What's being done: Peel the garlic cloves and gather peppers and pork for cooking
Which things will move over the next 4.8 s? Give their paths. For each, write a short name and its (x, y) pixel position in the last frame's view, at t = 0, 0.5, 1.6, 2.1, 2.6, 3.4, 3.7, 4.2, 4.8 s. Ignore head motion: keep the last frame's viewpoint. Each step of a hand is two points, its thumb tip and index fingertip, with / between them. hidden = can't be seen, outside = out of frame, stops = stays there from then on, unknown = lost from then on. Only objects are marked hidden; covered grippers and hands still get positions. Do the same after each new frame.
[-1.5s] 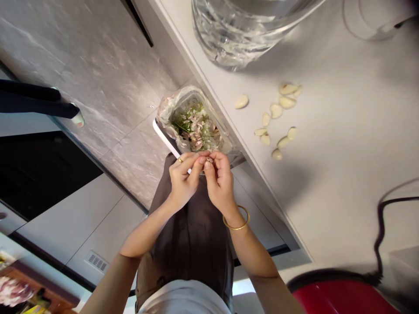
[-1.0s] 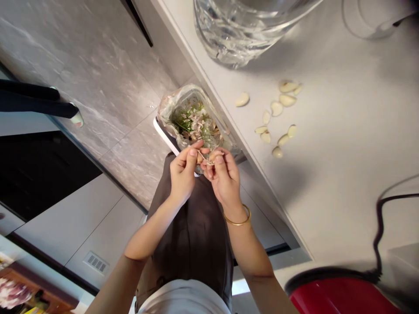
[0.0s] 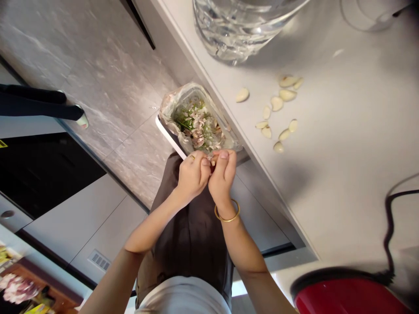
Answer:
plump garlic clove: (213, 160) (227, 153) (213, 152) (216, 156) (216, 159) (220, 155) (218, 148) (214, 153) (214, 151)
left hand: (204, 158)/(206, 166) (206, 147)/(208, 144) (209, 162)/(210, 162) (208, 158)/(210, 161) (217, 160)/(213, 160) (206, 139)/(201, 145) (207, 147)/(212, 141) (209, 156)/(212, 155) (208, 152)/(212, 152)
right hand: (222, 152)/(214, 155) (235, 146)/(222, 147) (211, 148)/(216, 157) (217, 150)/(220, 159) (217, 148)/(219, 158) (222, 145)/(222, 158) (223, 144)/(218, 150) (215, 148)/(213, 152) (216, 148)/(216, 147)

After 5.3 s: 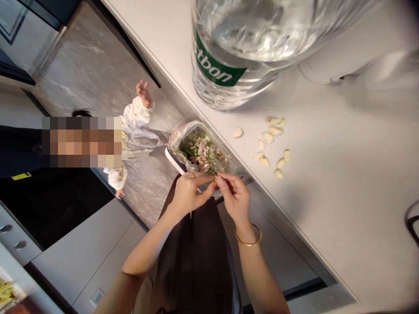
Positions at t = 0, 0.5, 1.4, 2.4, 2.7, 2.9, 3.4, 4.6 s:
plump garlic clove: (216, 178) (221, 182) (218, 174) (228, 175) (225, 174) (224, 177) (225, 179) (219, 181)
left hand: (214, 183)/(217, 180) (206, 171)/(206, 174) (216, 178)/(215, 176) (205, 171)/(206, 173) (210, 171)/(213, 169) (220, 177)/(223, 173) (212, 178)/(213, 177) (215, 181)/(215, 182)
right hand: (218, 180)/(217, 174) (224, 181)/(220, 177) (219, 178)/(219, 169) (230, 178)/(232, 171) (227, 177)/(230, 172) (222, 179)/(225, 174) (224, 182)/(226, 177) (223, 185)/(219, 176)

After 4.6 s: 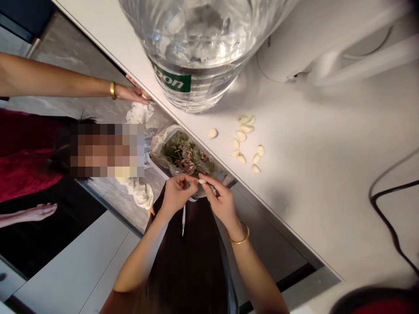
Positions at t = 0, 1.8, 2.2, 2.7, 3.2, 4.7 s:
plump garlic clove: (202, 181) (281, 156) (263, 119) stops
left hand: (197, 181)/(198, 183) (192, 175)/(195, 163) (191, 173)/(196, 169) (190, 171)/(191, 178) (188, 171)/(193, 169) (189, 179)/(192, 178)
right hand: (204, 185)/(199, 176) (240, 170)/(244, 160) (194, 180)/(197, 168) (195, 182)/(192, 171) (195, 176)/(196, 170) (195, 183)/(195, 177)

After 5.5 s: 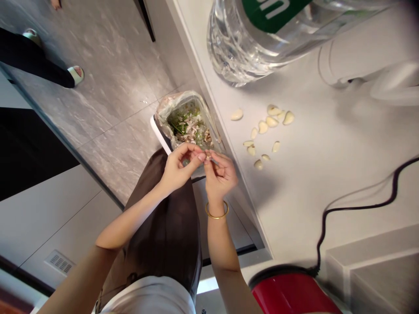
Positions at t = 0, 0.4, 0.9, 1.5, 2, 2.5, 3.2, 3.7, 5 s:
slender garlic clove: (208, 157) (209, 163) (208, 154) (208, 151) (203, 152) (203, 149) (210, 148) (207, 149) (206, 156)
left hand: (204, 154)/(202, 155) (208, 158)/(200, 165) (195, 149)/(199, 151) (205, 151)/(209, 152) (193, 148)/(195, 150) (195, 148)/(199, 143) (195, 144)/(195, 146) (201, 147)/(203, 144) (205, 158)/(208, 155)
right hand: (206, 160)/(210, 154) (206, 164)/(212, 159) (208, 157)/(209, 148) (204, 156)/(207, 148) (201, 155)/(207, 149) (201, 152)/(205, 145) (210, 149)/(215, 143) (203, 153)/(210, 141) (204, 161)/(206, 157)

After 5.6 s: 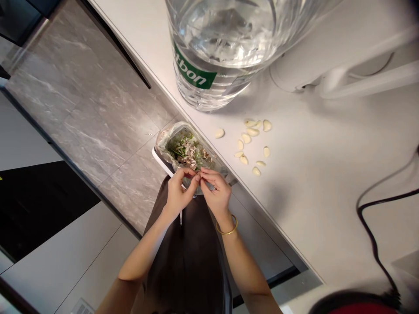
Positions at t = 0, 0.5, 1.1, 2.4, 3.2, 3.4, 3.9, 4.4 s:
slender garlic clove: (199, 175) (206, 174) (199, 174) (201, 185) (205, 174) (202, 175) (197, 179) (202, 175)
left hand: (196, 176)/(196, 175) (185, 166)/(187, 166) (196, 175)/(200, 175) (201, 192)/(194, 195) (192, 174)/(191, 173) (200, 180)/(200, 172) (194, 172)/(191, 181) (195, 177)/(198, 172)
right hand: (201, 179)/(200, 175) (205, 176)/(206, 170) (200, 179)/(198, 172) (205, 181)/(201, 182) (209, 175)/(207, 168) (203, 176)/(204, 168) (197, 183)/(197, 174) (205, 178)/(205, 168)

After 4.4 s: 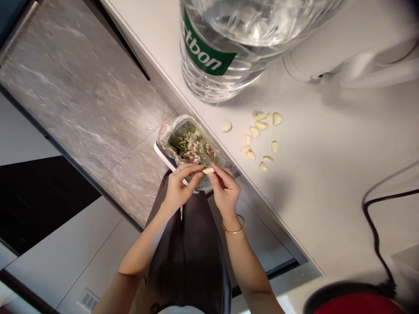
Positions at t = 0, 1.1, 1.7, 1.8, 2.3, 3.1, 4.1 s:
slender garlic clove: (208, 171) (209, 170) (210, 172) (211, 171) (208, 171) (206, 173) (208, 189)
left hand: (201, 173)/(204, 168) (203, 173)/(206, 168) (197, 170)/(199, 171) (202, 173)/(203, 170) (203, 174)/(204, 173) (205, 173)/(204, 175) (212, 187)/(214, 188)
right hand: (210, 174)/(211, 164) (210, 174)/(210, 166) (211, 178)/(213, 169) (212, 177)/(214, 169) (209, 177)/(211, 170) (209, 175)/(216, 163) (209, 184)/(208, 173)

